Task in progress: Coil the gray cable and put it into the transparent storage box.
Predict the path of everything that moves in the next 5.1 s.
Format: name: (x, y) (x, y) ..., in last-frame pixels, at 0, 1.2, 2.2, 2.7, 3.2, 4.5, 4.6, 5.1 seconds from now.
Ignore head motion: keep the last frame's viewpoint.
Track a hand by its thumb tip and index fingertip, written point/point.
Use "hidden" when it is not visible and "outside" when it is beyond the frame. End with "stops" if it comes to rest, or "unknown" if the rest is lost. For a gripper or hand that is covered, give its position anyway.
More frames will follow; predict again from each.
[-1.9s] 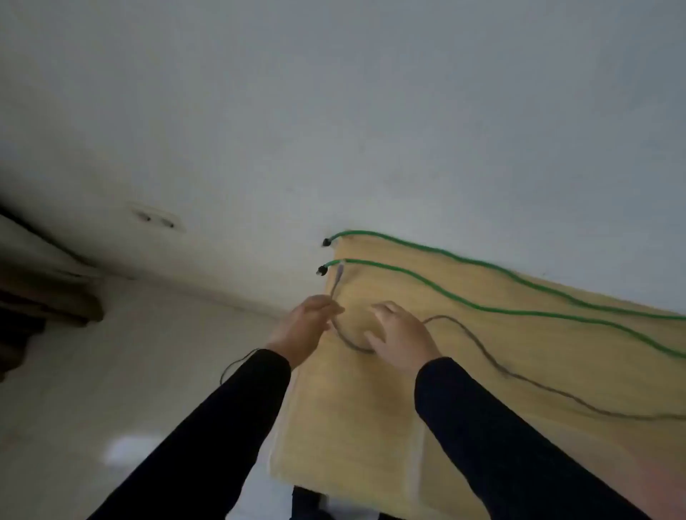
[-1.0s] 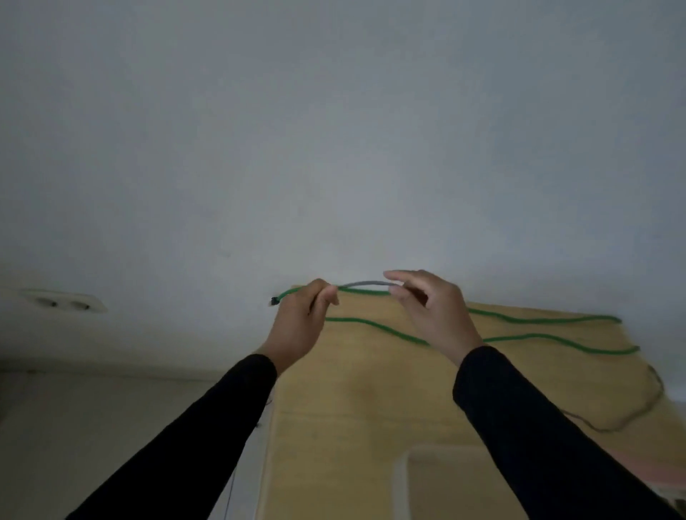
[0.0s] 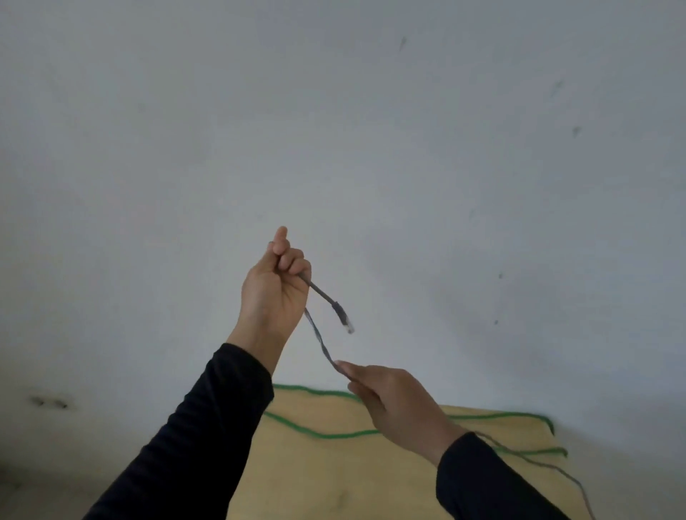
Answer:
gray cable: (332, 362) (315, 272) (297, 282) (359, 292) (277, 204) (355, 297) (351, 296) (357, 298)
left hand: (283, 245)/(290, 227) (265, 185)/(281, 161) (258, 186)/(270, 158) (346, 288)/(381, 285) (235, 167)/(275, 147) (336, 261)/(379, 294) (327, 257)/(363, 293) (326, 252)/(355, 259)
right hand: (350, 379)/(333, 356) (342, 310)/(331, 294) (331, 324)/(316, 312) (357, 259)/(353, 262) (336, 303)/(323, 299) (366, 251)/(342, 237) (363, 250)/(337, 246) (363, 244)/(337, 242)

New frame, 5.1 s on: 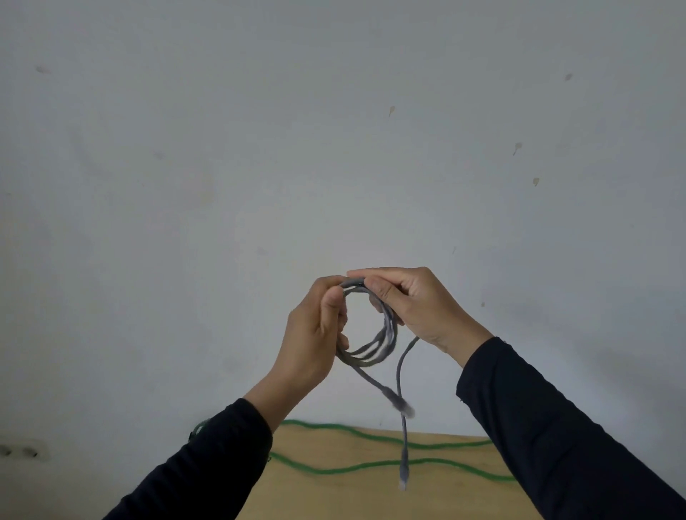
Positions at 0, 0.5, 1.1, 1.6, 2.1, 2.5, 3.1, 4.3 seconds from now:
gray cable: (364, 324) (358, 315) (314, 312) (319, 282) (298, 278) (304, 289) (298, 287) (341, 332)
left hand: (338, 283)/(362, 290) (320, 278)/(345, 291) (280, 270)/(298, 294) (273, 256)/(294, 272) (263, 274)/(279, 281) (268, 281)/(284, 293) (264, 276)/(277, 288) (318, 299)/(325, 320)
right hand: (367, 276)/(345, 275) (366, 295)/(347, 266) (389, 288)/(365, 273) (382, 285)/(358, 272) (357, 341)/(325, 352) (318, 340)/(318, 344) (329, 336)/(351, 360) (347, 269)/(353, 274)

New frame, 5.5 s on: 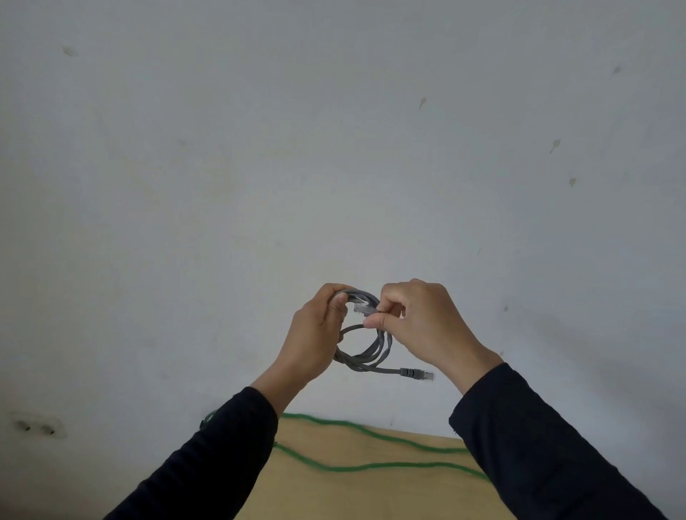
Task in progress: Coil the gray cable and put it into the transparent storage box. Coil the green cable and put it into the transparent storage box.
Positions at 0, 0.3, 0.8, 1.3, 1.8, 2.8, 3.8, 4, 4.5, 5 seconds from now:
gray cable: (364, 335) (366, 337) (372, 331) (351, 347) outside outside outside outside outside hidden
green cable: (370, 465) (370, 465) (370, 465) (370, 465) (370, 465) (370, 465) (370, 465) (370, 465) (356, 479) (366, 412)
left hand: (339, 293)/(359, 296) (344, 294)/(362, 296) (348, 290)/(369, 289) (319, 325)/(332, 303) outside/(289, 496) outside (220, 499)/(225, 486) (198, 469)/(202, 454) (213, 437)/(214, 443) (225, 338)/(230, 349)
right hand: (363, 318)/(383, 319) (362, 316)/(388, 317) (366, 302)/(362, 272) (369, 334)/(363, 303) outside/(315, 489) outside outside/(281, 500) (260, 470)/(265, 442) (255, 447)/(257, 429) (282, 355)/(277, 336)

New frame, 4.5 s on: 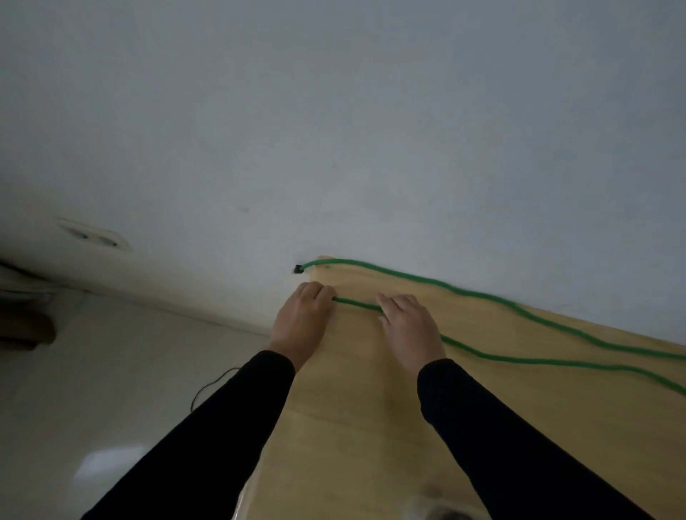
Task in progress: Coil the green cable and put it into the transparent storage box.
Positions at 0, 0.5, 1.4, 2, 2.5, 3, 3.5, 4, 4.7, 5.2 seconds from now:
green cable: (493, 357) (585, 317) outside outside outside outside outside outside outside outside
left hand: (329, 303)/(327, 306) (391, 180)/(400, 205) unknown
right hand: (383, 319)/(381, 296) (516, 233)/(506, 190) unknown

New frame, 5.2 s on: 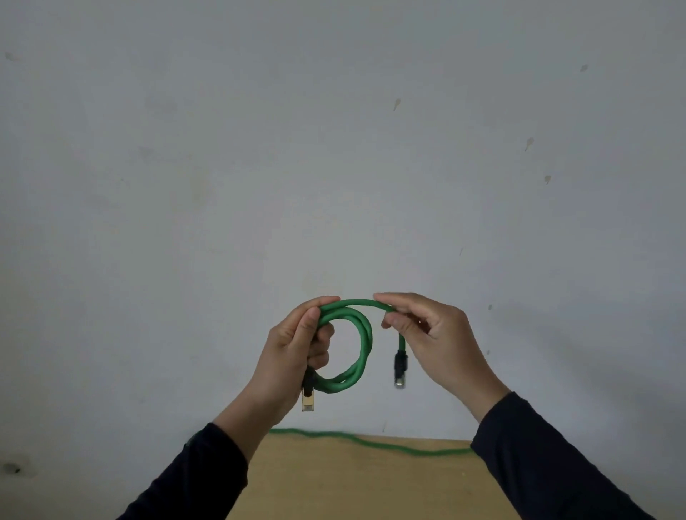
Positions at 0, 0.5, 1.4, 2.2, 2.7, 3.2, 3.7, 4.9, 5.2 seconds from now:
green cable: (343, 347) (344, 342) (342, 434) outside outside outside outside hidden hidden
green cable: (370, 444) (370, 444) (370, 444) (370, 444) (370, 444) (370, 444) (370, 444) (243, 381) (302, 370)
left hand: (316, 307)/(342, 304) (316, 310)/(341, 302) (317, 405)/(329, 386) outside outside outside (224, 491)/(227, 484) (197, 399)/(206, 395) (230, 354)/(244, 361)
right hand: (389, 313)/(374, 294) (371, 326)/(359, 315) (367, 429)/(363, 390) outside outside outside (297, 485)/(306, 445) (258, 408)/(261, 413) (312, 350)/(309, 341)

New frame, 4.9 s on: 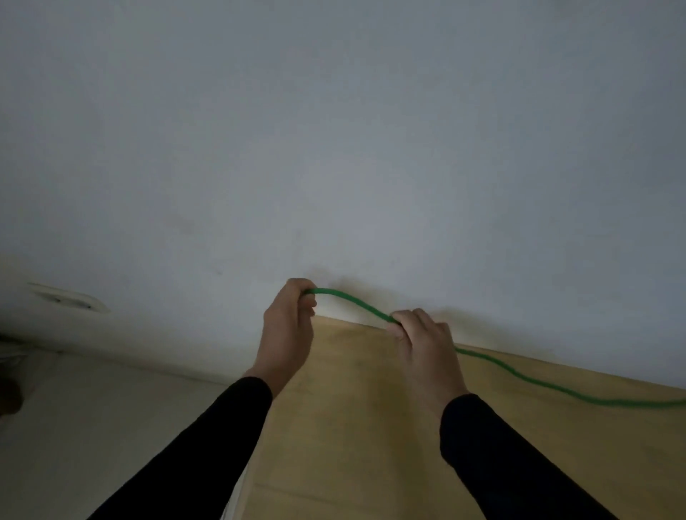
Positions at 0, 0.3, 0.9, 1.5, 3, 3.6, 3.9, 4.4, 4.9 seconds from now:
green cable: (493, 360) (593, 357) (568, 332) outside (626, 274) (658, 263) (605, 245) (603, 232) (631, 235)
left hand: (302, 294)/(316, 292) (393, 258)/(421, 276) outside unknown
right hand: (395, 322)/(390, 324) (558, 275)/(541, 252) outside outside unknown

